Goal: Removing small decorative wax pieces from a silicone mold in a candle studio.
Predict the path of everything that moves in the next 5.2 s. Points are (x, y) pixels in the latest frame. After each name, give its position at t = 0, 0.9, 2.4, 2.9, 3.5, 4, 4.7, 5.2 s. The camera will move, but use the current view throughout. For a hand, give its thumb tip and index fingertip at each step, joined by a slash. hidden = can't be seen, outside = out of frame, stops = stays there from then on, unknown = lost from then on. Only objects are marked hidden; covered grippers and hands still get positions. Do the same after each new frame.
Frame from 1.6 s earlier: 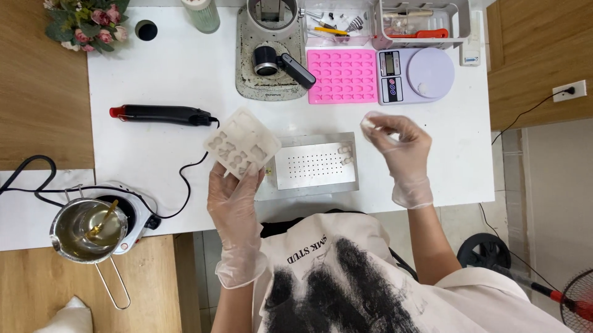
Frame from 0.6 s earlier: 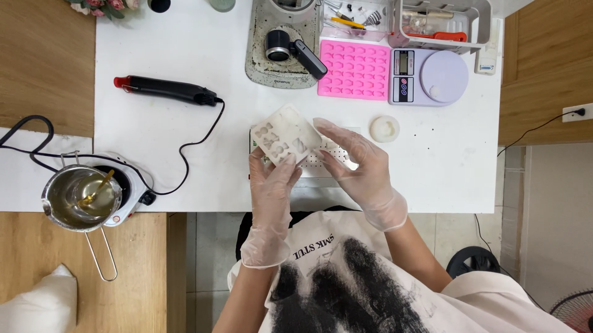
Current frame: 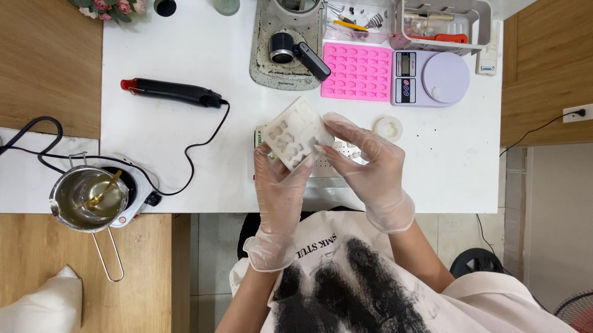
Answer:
white silicone mold: (297, 134) (190, 175) (142, 215) (124, 226) (139, 223) (129, 232) (108, 222) (122, 214)
left hand: (309, 157)/(284, 134) (208, 190)/(183, 167) (100, 218)/(117, 210) (79, 221)/(101, 219) (100, 213)/(112, 198) (83, 224)/(102, 208) (72, 218)/(93, 211) (81, 210)/(104, 203)
right hand: (323, 148)/(333, 120) (227, 178)/(222, 153) (129, 188)/(138, 184) (101, 207)/(111, 199) (104, 211)/(112, 200) (105, 223)/(110, 209) (90, 225)/(73, 201) (105, 205)/(95, 194)

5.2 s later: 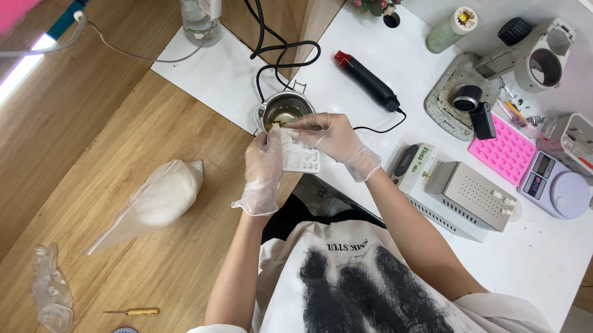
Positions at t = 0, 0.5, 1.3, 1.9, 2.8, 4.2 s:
white silicone mold: (298, 151) (298, 161) (298, 155) (282, 158) (289, 155) (300, 130)
left hand: (275, 129)/(280, 134) (282, 132)/(285, 142) (281, 130)/(280, 144) (262, 134)/(261, 149) (273, 127)/(272, 133) (314, 149)/(310, 139)
right hand: (299, 137)/(294, 124) (305, 153)/(302, 141) (305, 130)/(302, 123) (300, 127)/(292, 120) (296, 133)/(289, 125) (334, 142)/(330, 124)

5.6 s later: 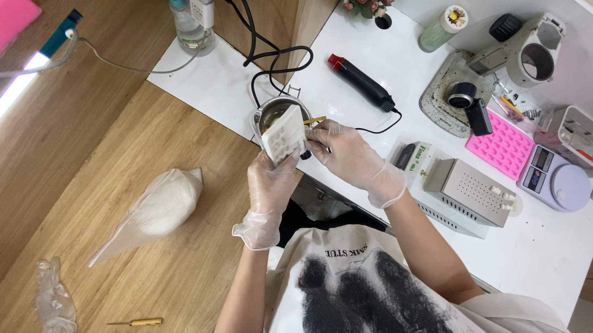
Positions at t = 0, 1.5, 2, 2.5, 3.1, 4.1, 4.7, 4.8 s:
white silicone mold: (284, 135) (291, 130) (292, 130) (269, 129) (274, 129) (281, 128) (290, 129) (293, 129)
small white wax figure: hidden hidden hidden hidden hidden (312, 129) (327, 123) (332, 126)
left hand: (296, 154)/(292, 144) (313, 140)/(304, 133) (304, 142)/(301, 131) (287, 136)/(285, 133) (290, 141)/(286, 135) (295, 138)/(292, 136) (302, 140)/(296, 137) (308, 139)/(300, 136)
right hand: (310, 146)/(304, 132) (324, 127)/(312, 130) (323, 124)/(316, 138) (299, 151)/(307, 122) (305, 143)/(309, 119) (317, 130)/(316, 117) (342, 120)/(328, 115) (339, 136)/(334, 118)

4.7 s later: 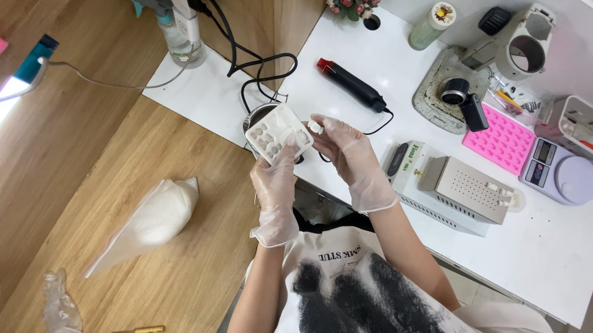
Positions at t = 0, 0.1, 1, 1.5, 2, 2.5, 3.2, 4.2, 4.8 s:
white silicone mold: (279, 135) (281, 135) (363, 159) (375, 171) (377, 176) (378, 182) (383, 187) (387, 184) (427, 181)
small white wax figure: (315, 127) (320, 130) (448, 187) (464, 197) (459, 200) (472, 192) hidden hidden (466, 178)
left hand: (291, 145)/(286, 143) (296, 144)/(290, 141) (378, 167)/(354, 152) (387, 178)/(377, 169) (393, 183)/(377, 176) (391, 189)/(379, 183) (396, 194)/(381, 186) (400, 193)/(388, 188) (445, 196)/(427, 186)
right hand: (329, 123)/(315, 119) (326, 139)/(321, 122) (443, 196)/(450, 181) (464, 203)/(465, 190) (479, 194)/(460, 192) (479, 198)/(472, 185) (459, 204)/(463, 191) (477, 208)/(488, 184) (466, 184)/(467, 174)

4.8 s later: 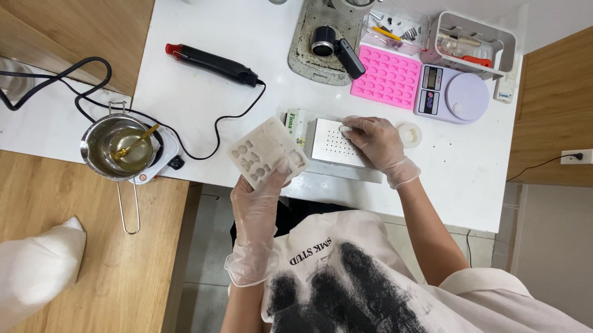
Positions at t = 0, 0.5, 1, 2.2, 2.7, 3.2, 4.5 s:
white silicone mold: (268, 154) (304, 126) (395, 93) (313, 110) (295, 118) (263, 140) (223, 127)
small white wax figure: (346, 129) (362, 119) hidden (390, 118) (381, 118) (359, 126) (279, 135)
left hand: (283, 166)/(277, 157) (337, 152)/(319, 130) (437, 136)/(405, 102) (362, 126)/(325, 98) (338, 133)/(308, 106) (303, 148)/(269, 124) (253, 139)/(236, 121)
right hand: (346, 135)/(346, 124) (363, 121)/(364, 111) (392, 117)/(389, 106) (405, 115)/(389, 114) (392, 126)/(381, 113) (372, 140)/(368, 123) (313, 135)/(306, 119)

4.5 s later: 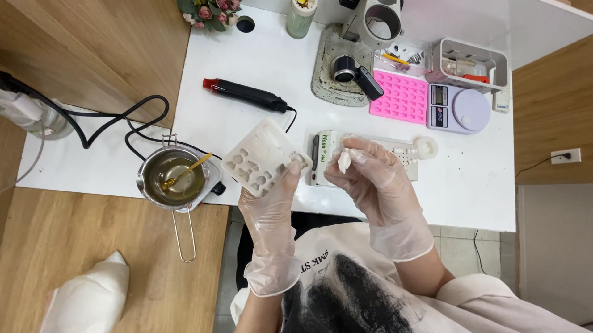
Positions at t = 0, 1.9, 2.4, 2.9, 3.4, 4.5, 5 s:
white silicone mold: (266, 157) hidden (298, 190) (325, 214) (361, 195) (290, 159) (271, 147)
small white wax figure: (345, 160) (435, 125) (403, 140) (403, 151) (403, 151) hidden hidden
right hand: (359, 157)/(348, 142) (427, 129)/(422, 123) (398, 139)/(396, 134) (400, 135)/(395, 124) (439, 150)/(426, 141) (328, 140)/(329, 101) (285, 154)/(281, 115)

